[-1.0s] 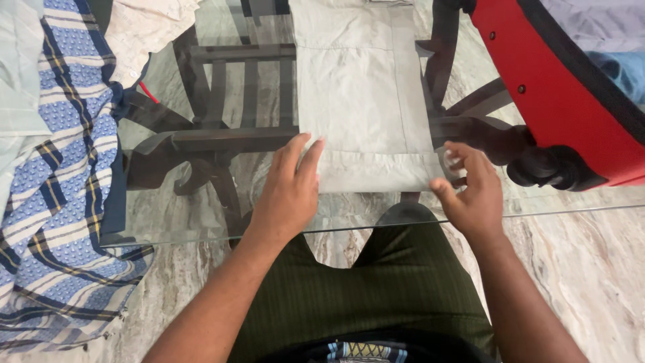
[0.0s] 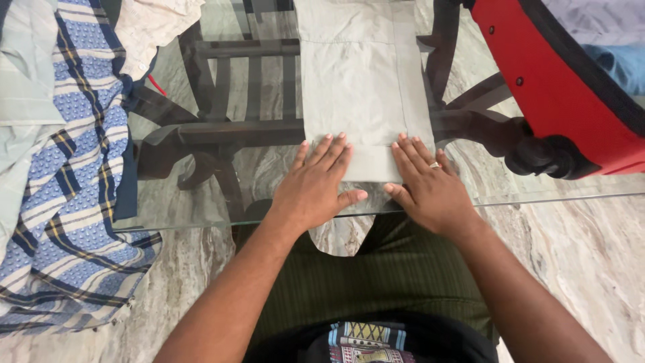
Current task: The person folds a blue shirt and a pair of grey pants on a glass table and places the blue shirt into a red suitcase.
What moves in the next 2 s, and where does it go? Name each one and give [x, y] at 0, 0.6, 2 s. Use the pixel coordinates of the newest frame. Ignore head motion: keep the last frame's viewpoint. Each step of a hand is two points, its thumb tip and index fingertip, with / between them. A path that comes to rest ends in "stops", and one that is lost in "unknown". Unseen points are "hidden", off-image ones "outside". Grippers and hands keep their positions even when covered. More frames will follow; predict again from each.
left hand: [366, 196]/[347, 145] [324, 186]/[341, 150] [343, 178]/[327, 137]
right hand: [387, 186]/[402, 144] [414, 201]/[417, 151] [432, 176]/[440, 134]

